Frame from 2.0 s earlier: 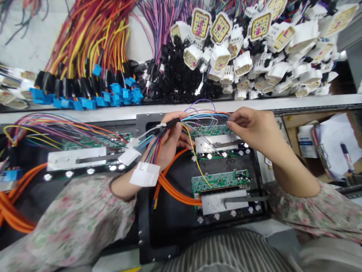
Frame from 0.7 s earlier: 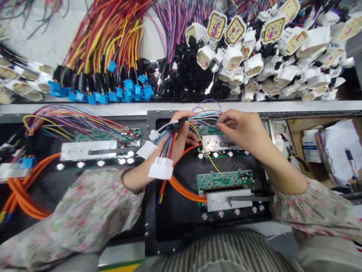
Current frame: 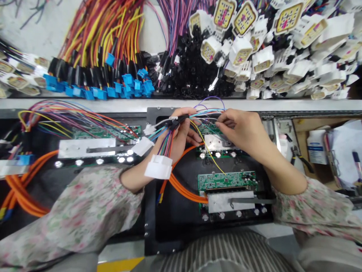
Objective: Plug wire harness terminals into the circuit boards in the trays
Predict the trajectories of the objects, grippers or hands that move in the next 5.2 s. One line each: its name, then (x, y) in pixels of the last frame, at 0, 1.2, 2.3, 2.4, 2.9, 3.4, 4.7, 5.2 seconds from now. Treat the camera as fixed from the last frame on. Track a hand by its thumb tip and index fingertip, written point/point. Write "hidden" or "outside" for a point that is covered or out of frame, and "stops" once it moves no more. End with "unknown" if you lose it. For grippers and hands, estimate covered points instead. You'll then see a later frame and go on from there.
multicolored wire harness with white connectors: (171, 128) (173, 128) (172, 125) (173, 125) (169, 124) (178, 137) (151, 154) (151, 154)
left hand: (190, 118)/(194, 113) (193, 118)/(195, 112) (197, 119)/(196, 113) (196, 117)/(194, 112) (189, 117)/(191, 112) (172, 117)/(194, 111) (159, 58)/(160, 62) (111, 6)/(117, 7)
right hand: (219, 124)/(219, 127) (212, 123)/(213, 124) (211, 126)/(210, 130) (210, 126)/(209, 130) (210, 129)/(207, 128) (250, 122)/(249, 126) (249, 153)/(246, 159) (251, 148)/(249, 149)

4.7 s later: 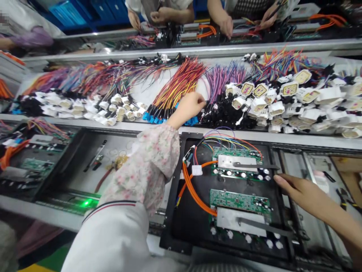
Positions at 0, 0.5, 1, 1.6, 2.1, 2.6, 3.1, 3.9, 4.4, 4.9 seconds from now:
pink and purple wire harness with black connectors: hidden (198, 86) (206, 147) (195, 138) (190, 135) stops
left hand: (204, 105)/(204, 106) (193, 91)/(196, 92) (215, 158)/(217, 150) (205, 144)/(202, 143) (199, 138)/(199, 133) (198, 137)/(198, 131) (198, 137)/(198, 131) (197, 136)/(200, 131) (195, 136)/(199, 134) (196, 135)/(199, 135)
right hand: (273, 178)/(272, 185) (272, 169)/(272, 172) (223, 167)/(228, 181) (225, 165)/(231, 174) (225, 147)/(223, 149) (223, 147)/(223, 150) (229, 153)/(229, 158) (235, 146)/(233, 147) (232, 148)/(228, 150) (232, 149)/(227, 151)

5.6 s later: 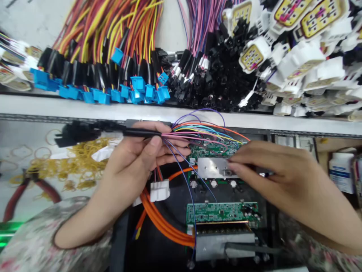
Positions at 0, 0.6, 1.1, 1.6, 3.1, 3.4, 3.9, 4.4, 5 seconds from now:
pink and purple wire harness with black connectors: (150, 134) (144, 140) (146, 139) (144, 139) (156, 138) (155, 138) (150, 145) (152, 139) (152, 139)
right hand: (234, 165)/(229, 171) (230, 148)/(222, 150) (229, 149)/(224, 149) (229, 150)/(224, 150) (216, 149)/(214, 149) (214, 147)/(213, 148) (226, 153)/(222, 154) (222, 151)/(217, 152) (219, 151)/(216, 157)

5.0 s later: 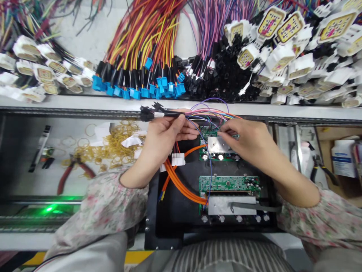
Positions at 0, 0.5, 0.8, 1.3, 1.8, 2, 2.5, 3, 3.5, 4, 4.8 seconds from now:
pink and purple wire harness with black connectors: (177, 115) (177, 114) (189, 115) (197, 111) (189, 117) (189, 117) (189, 117) (189, 117) (189, 117) (189, 117) hidden
red and yellow wire harness with blue connector: hidden hidden hidden hidden hidden hidden hidden hidden (178, 154) (171, 142) (160, 129)
left hand: (185, 114)/(192, 126) (184, 116)/(192, 125) (174, 125)/(183, 112) (186, 124)/(185, 108) (156, 98)/(156, 92) (143, 60)/(145, 65) (155, 57)/(154, 60) unknown
right hand: (223, 130)/(221, 135) (209, 148)/(203, 126) (261, 133)/(258, 135) (252, 127)/(249, 130) (249, 131)/(245, 134) (249, 131)/(246, 134) (266, 126)/(268, 132) unknown

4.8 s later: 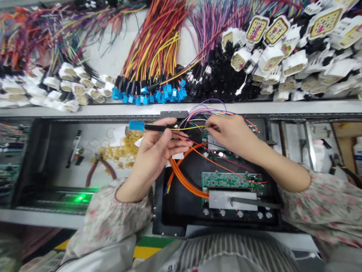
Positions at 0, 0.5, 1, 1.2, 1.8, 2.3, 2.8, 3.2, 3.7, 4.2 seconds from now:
red and yellow wire harness with blue connector: (164, 128) (162, 128) (164, 127) (166, 126) (173, 122) (179, 123) (173, 122) (173, 123) (168, 121) (173, 123)
left hand: (176, 128)/(176, 121) (176, 126)/(175, 121) (174, 123)/(175, 123) (177, 121)/(179, 122) (179, 118)/(188, 113) (176, 117)/(186, 113) (175, 117)/(183, 113) (168, 116)/(179, 113) stops
right hand: (208, 127)/(205, 130) (209, 127)/(205, 132) (221, 143)/(226, 147) (270, 125)/(272, 130) (265, 129)/(267, 129) (281, 132)/(279, 134) (265, 134)/(265, 135) (261, 135)/(267, 135) (268, 129)/(273, 126) (264, 129)/(263, 131)

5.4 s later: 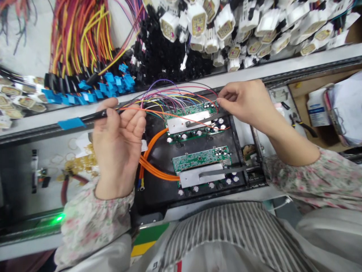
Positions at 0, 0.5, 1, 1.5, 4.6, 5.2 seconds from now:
red and yellow wire harness with blue connector: (106, 113) (106, 113) (106, 113) (116, 111) hidden (260, 164)
dark metal clamp strip: (223, 171) (223, 171) (223, 171) (223, 171) (285, 176) hidden
left hand: (108, 107)/(114, 102) (106, 107)/(114, 102) (108, 108)/(113, 102) (122, 117)/(127, 107) outside (276, 247)/(317, 244)
right hand: (219, 101)/(216, 104) (218, 103)/(216, 106) (218, 103)/(215, 106) (227, 101)/(226, 106) (268, 175)/(259, 171) (298, 243)/(299, 254)

